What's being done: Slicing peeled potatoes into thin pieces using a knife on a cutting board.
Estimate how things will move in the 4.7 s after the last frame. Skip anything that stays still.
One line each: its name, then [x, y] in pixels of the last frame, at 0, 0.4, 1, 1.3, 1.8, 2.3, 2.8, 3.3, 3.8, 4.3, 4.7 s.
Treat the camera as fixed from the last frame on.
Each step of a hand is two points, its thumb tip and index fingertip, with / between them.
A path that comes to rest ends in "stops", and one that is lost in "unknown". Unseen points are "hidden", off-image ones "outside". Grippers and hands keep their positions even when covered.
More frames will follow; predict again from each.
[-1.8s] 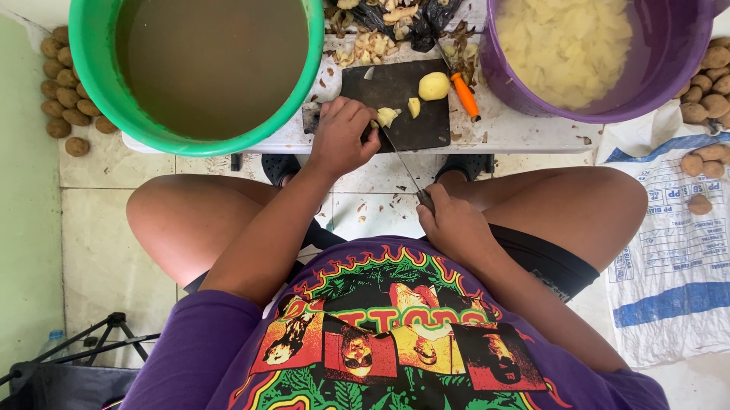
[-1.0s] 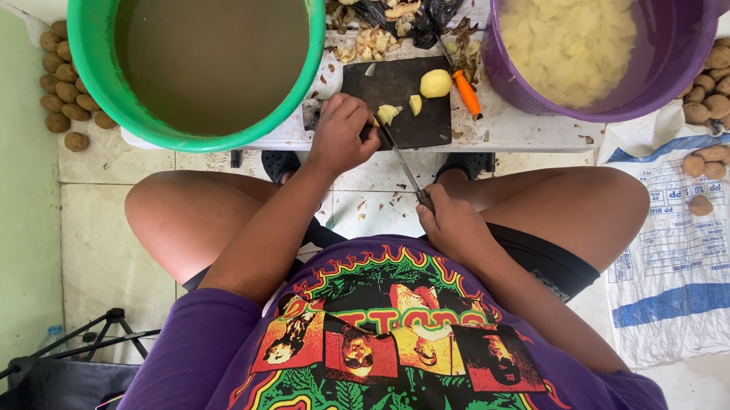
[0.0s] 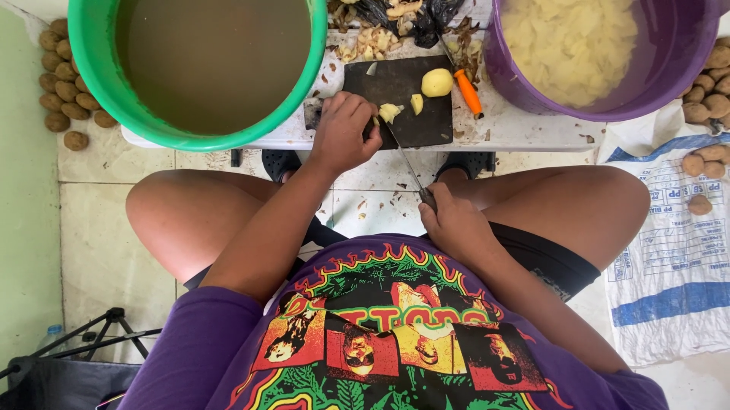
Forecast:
kitchen knife with dark handle: [411, 170] [411, 168] [407, 169] [406, 169] [421, 178] [432, 169] [427, 161] [421, 163] [419, 163] [413, 165] [419, 162]
left hand: [375, 125]/[375, 115] [374, 127]/[370, 124] [372, 127]/[370, 124] [372, 125]/[371, 124] [374, 125]/[375, 115] [378, 114]/[379, 115] [376, 123]/[376, 119] [378, 124]/[397, 92] [380, 122]/[394, 97] [380, 123]/[392, 100] [377, 117]/[385, 108]
right hand: [421, 205]/[429, 194] [424, 206]/[431, 195] [420, 206]/[427, 195] [418, 203]/[423, 193] [439, 221]/[444, 206] [442, 211]/[451, 189] [438, 195]/[436, 191] [434, 195]/[432, 187] [430, 191]/[424, 186] [428, 194]/[422, 186] [434, 190]/[427, 184]

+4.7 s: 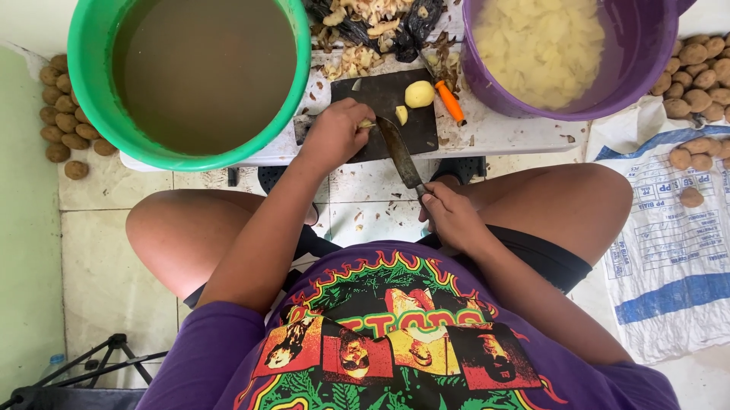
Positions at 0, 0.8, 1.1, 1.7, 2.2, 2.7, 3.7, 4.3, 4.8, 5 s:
kitchen knife with dark handle: [407, 170] [405, 147] [415, 141] [413, 147] [415, 146] [416, 146] [410, 147] [428, 129] stops
thinly sliced potato piece: [366, 124] [524, 5] [538, 9] [523, 33] [525, 22] [522, 24] hidden hidden hidden hidden
left hand: [365, 129]/[371, 120] [519, 9]/[527, 10] outside/[542, 21] [509, 21]/[531, 29] [510, 17]/[536, 19] [511, 22]/[530, 26] [508, 48]/[509, 52] [488, 54]/[489, 53] [501, 69]/[496, 60] [498, 61]/[497, 59]
right hand: [424, 196]/[417, 190] [436, 160]/[427, 157] [441, 156]/[439, 163] [437, 160]/[437, 169] [441, 157]/[434, 163] [442, 157]/[435, 163] [445, 158]/[426, 149] [443, 143]/[433, 125] [440, 134]/[437, 117] [435, 134]/[434, 117]

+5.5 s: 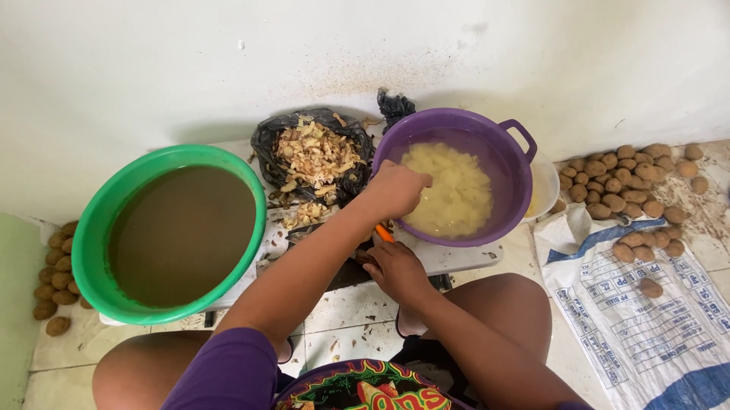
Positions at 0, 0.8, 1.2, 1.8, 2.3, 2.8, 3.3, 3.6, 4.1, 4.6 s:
kitchen knife with dark handle: [358, 257] [336, 279] [345, 281] [345, 289] [341, 281] [340, 288] [338, 287] [338, 287] [341, 294] [346, 300]
peeled potato wedge: [344, 254] [344, 254] [344, 254] [326, 245] [316, 263] stops
left hand: [417, 195]/[426, 187] [304, 272]/[308, 266] [323, 269]/[322, 256] [322, 253]/[328, 238] [312, 272]/[311, 259] [315, 268]/[314, 262] stops
right hand: [366, 264]/[368, 253] [355, 298]/[356, 280] [362, 299]/[364, 280] [363, 308]/[355, 284] [356, 314]/[359, 288] [355, 326]/[361, 300] [354, 326]/[359, 302] [354, 326]/[359, 302] [357, 333]/[361, 309] [361, 339]/[365, 316]

